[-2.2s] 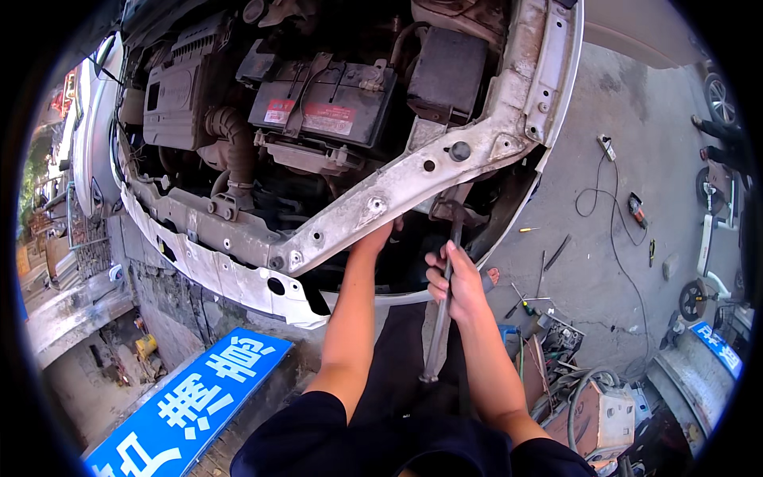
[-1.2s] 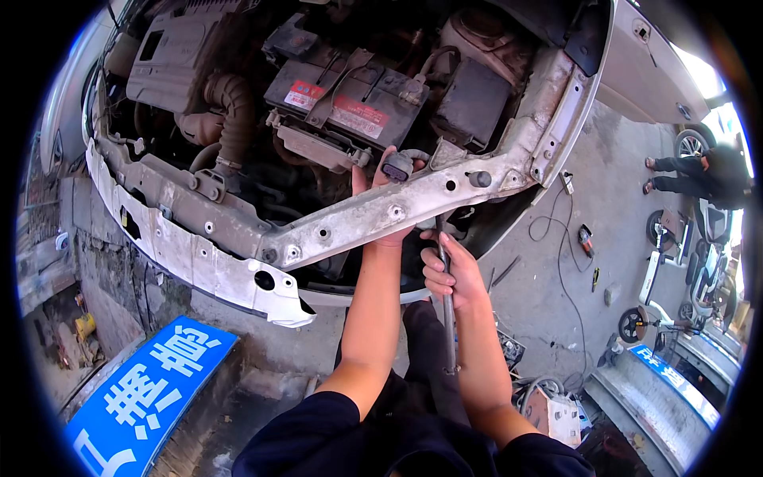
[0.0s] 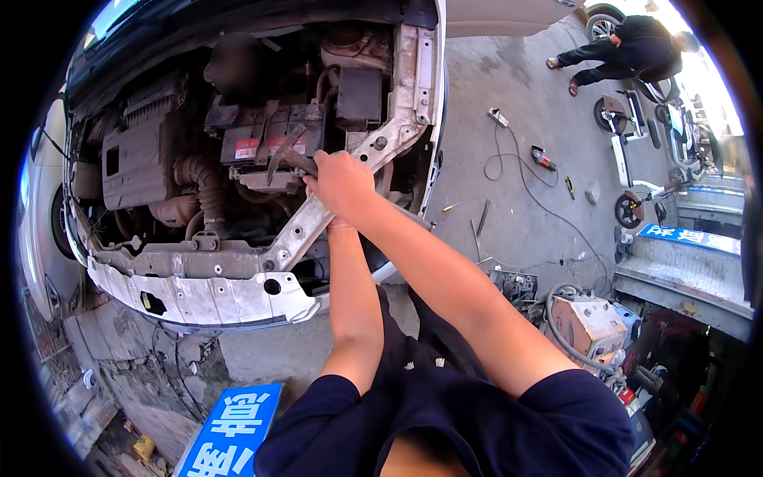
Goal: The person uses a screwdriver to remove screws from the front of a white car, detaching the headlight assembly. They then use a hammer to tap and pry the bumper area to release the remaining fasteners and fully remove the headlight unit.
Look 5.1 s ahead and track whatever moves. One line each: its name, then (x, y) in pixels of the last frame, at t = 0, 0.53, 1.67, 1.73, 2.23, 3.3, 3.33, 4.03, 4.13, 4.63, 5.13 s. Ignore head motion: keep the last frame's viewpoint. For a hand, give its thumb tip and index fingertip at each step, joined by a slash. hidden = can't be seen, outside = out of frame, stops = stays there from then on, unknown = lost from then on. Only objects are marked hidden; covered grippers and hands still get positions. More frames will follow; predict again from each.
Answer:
metal-handled hammer: (346, 185) (341, 186) (416, 260) (406, 253) (404, 214) (388, 242) (386, 245) (439, 339) (446, 344) (457, 367) (458, 377)
black wiring connector with cable: (321, 180) (303, 193) (305, 155) (303, 156) (284, 156) (298, 149) (300, 149) (345, 128) stops
left hand: (316, 190)/(330, 173) (320, 196)/(301, 187) (317, 149)/(312, 147) (315, 149)/(309, 148) (300, 151)/(288, 146) (314, 149)/(302, 147) (316, 148)/(304, 146) (343, 138)/(334, 134) stops
right hand: (315, 181)/(322, 168) (313, 182)/(325, 173) (411, 217)/(389, 222) (402, 208)/(380, 209) (400, 172)/(385, 157) (381, 207)/(366, 195) (380, 211)/(365, 200) (444, 336)/(433, 333) (450, 345)/(442, 341) (464, 374)/(458, 369) (465, 380)/(462, 378)

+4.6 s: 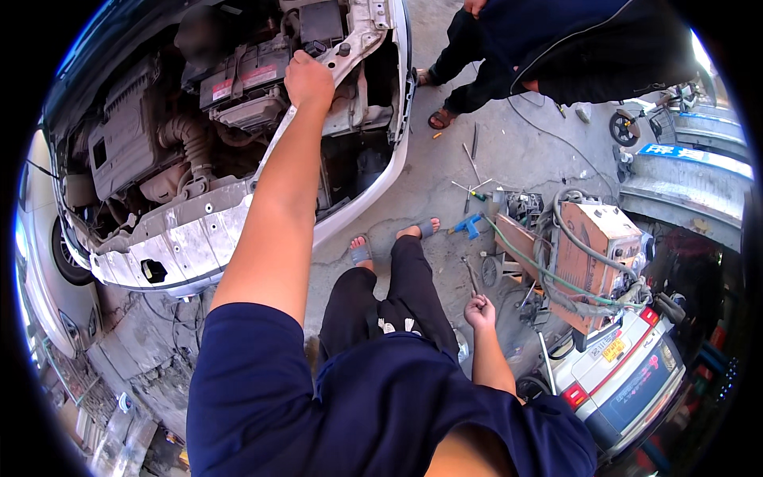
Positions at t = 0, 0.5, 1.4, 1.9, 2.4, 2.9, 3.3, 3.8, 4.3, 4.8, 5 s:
metal-handled hammer: (475, 286) (477, 298) (466, 330) (469, 298) (476, 338) (471, 239) (511, 244) (455, 217) (399, 234) (358, 171) (351, 165)
black wiring connector with cable: (312, 50) (310, 52) (313, 51) (311, 50) hidden hidden hidden hidden hidden (297, 55) (288, 56)
left hand: (312, 62)/(304, 60) (309, 62)/(301, 62) (312, 60)/(304, 60) (312, 60)/(303, 57) (311, 60)/(305, 58) (320, 60)/(312, 57) (326, 61)/(318, 56) (323, 63)/(315, 59) (317, 70)/(306, 66) (303, 63)/(284, 62) (295, 63)/(274, 62)
right hand: (483, 294)/(476, 289) (485, 301)/(482, 299) (472, 335)/(471, 338) (467, 318)/(466, 325) (465, 333)/(466, 335) (483, 249)/(471, 252) (488, 278)/(487, 278) (438, 211)/(449, 223) (381, 216)/(385, 226) (357, 152)/(343, 158) (338, 155)/(339, 155)

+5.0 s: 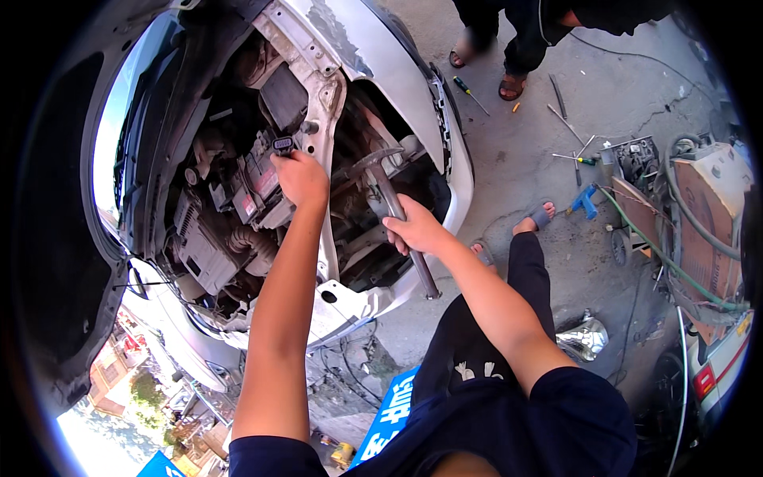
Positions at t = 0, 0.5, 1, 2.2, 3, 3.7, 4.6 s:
metal-handled hammer: (402, 222) (390, 176) (388, 165) stops
black wiring connector with cable: (283, 145) (269, 159) (264, 169) stops
left hand: (291, 150)/(276, 156) (286, 158)/(274, 161) (280, 163)/(272, 163) (281, 160)/(273, 159) (280, 162)/(271, 161) stops
right hand: (383, 219)/(386, 216) (375, 143)/(362, 156) (377, 135)/(370, 138) (372, 139)/(380, 147) (373, 126)/(382, 136) (367, 136)/(375, 140) (370, 130)/(379, 139)

